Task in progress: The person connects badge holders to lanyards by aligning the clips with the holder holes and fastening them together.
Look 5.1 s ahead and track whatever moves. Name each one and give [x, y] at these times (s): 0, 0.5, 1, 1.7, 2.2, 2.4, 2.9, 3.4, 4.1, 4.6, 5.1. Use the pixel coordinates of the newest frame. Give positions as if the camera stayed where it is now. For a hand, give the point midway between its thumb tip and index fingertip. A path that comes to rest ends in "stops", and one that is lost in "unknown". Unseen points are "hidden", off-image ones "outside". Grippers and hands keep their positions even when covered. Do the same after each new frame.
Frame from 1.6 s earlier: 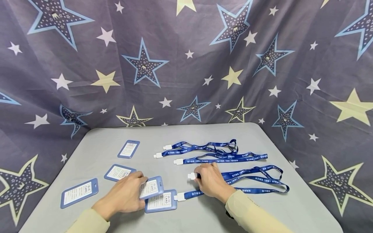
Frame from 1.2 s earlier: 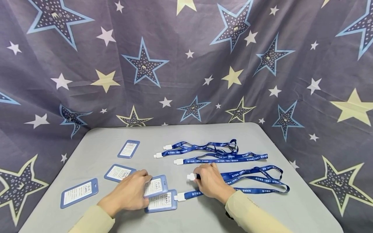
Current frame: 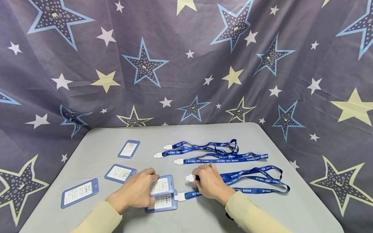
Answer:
blue badge holder: [160, 186] [161, 186] [162, 186] [164, 186] [165, 186] stops
left hand: [152, 187] [154, 186] [155, 186] [157, 187] [158, 186] [159, 186] [159, 186] [160, 187] stops
right hand: [188, 179] [188, 179] [187, 179] [186, 181] [185, 183] [185, 183] [184, 183] [184, 185] stops

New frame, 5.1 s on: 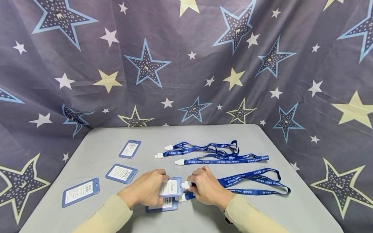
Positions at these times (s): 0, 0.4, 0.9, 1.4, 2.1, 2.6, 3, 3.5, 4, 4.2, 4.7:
left hand: [161, 189] [161, 191] [162, 191] [163, 191] [164, 193] [163, 193] [163, 189] [162, 186] [160, 185] [160, 184] [160, 181]

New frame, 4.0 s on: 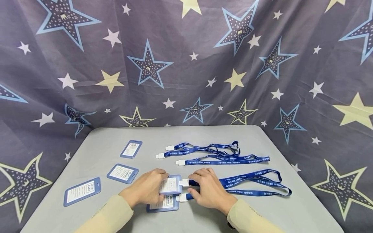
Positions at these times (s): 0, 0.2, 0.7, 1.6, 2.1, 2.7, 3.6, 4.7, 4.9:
left hand: [162, 185] [161, 184] [161, 181] [164, 179] [165, 178] [170, 175] [168, 178] [158, 183] [157, 184]
right hand: [184, 182] [184, 183] [187, 182] [188, 182] [188, 183] [189, 182] [189, 180] [189, 174] [188, 173]

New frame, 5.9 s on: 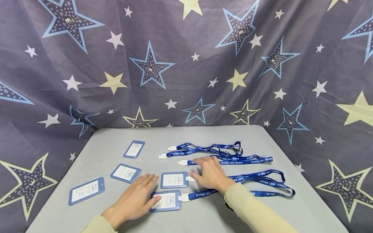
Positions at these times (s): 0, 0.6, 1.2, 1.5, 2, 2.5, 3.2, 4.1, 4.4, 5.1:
right hand: [186, 166] [186, 163] [183, 161] [183, 160] [181, 160] [182, 165] [184, 161] [188, 164] stops

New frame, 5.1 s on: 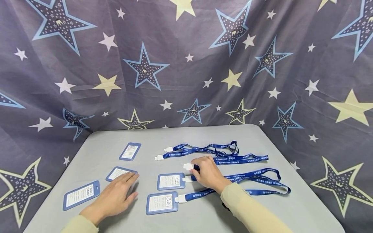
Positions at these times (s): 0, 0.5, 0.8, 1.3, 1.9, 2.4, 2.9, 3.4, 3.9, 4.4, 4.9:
blue badge holder: [121, 175] [121, 175] [121, 175] [123, 176] [122, 179] [124, 182] [125, 184] [125, 184] [127, 185] [132, 185] [137, 186]
left hand: [134, 182] [127, 178] [124, 176] [119, 175] [119, 176] [120, 181] [122, 184] [122, 185] [124, 186] [129, 185] [134, 185]

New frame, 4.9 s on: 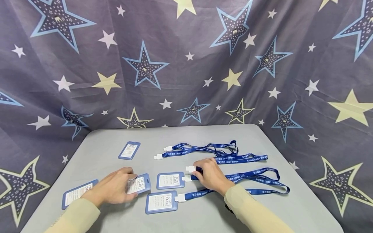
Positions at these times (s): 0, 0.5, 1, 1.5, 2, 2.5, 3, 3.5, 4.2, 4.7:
blue badge holder: [136, 185] [141, 186] [145, 188] [146, 189] [148, 191] [151, 191] [154, 192] [156, 192] [158, 192] [160, 193]
blue lanyard with white clip: [229, 160] [229, 160] [229, 160] [229, 160] [229, 160] [229, 160] [229, 161] [229, 163] [229, 166] [229, 167]
left hand: [134, 184] [137, 186] [141, 188] [143, 190] [145, 191] [147, 191] [150, 191] [152, 191] [154, 192] [156, 193]
right hand: [188, 170] [187, 171] [188, 172] [187, 174] [186, 177] [186, 180] [186, 181] [185, 183] [185, 185] [184, 187]

